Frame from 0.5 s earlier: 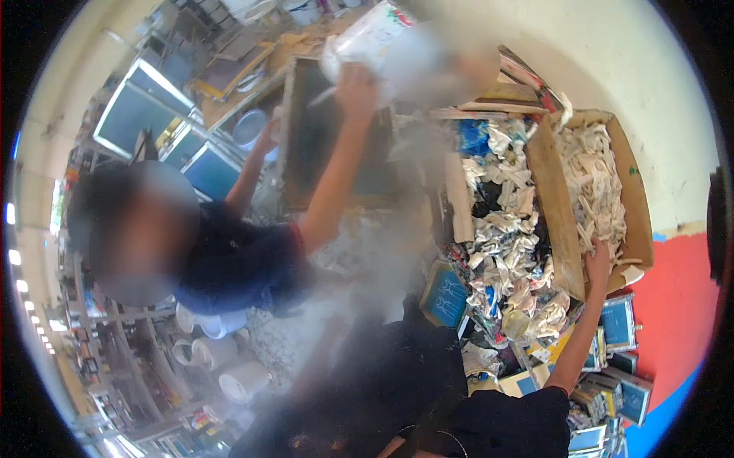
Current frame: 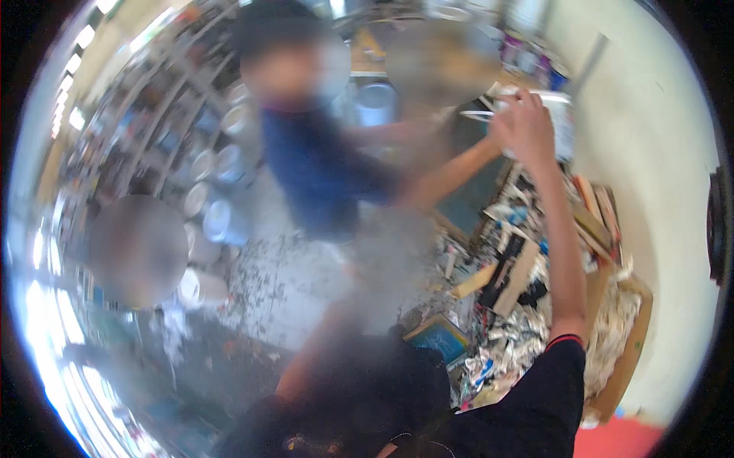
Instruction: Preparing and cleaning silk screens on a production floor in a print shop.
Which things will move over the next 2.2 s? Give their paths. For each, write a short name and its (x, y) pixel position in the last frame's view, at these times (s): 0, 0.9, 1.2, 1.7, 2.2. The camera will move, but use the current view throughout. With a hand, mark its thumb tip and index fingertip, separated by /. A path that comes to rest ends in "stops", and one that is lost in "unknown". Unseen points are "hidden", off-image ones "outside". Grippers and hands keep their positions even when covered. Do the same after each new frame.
white plastic bucket: (539, 124) (551, 235) (600, 198) (505, 73) (478, 215)
left hand: (344, 308)/(348, 304) (277, 340)/(280, 341) (241, 262)/(244, 257) (325, 297)/(331, 289) (254, 391)/(257, 389)
right hand: (503, 120)/(508, 100) (554, 230)/(555, 239) (576, 188)/(589, 197) (450, 62)/(478, 63) (432, 276)/(439, 262)

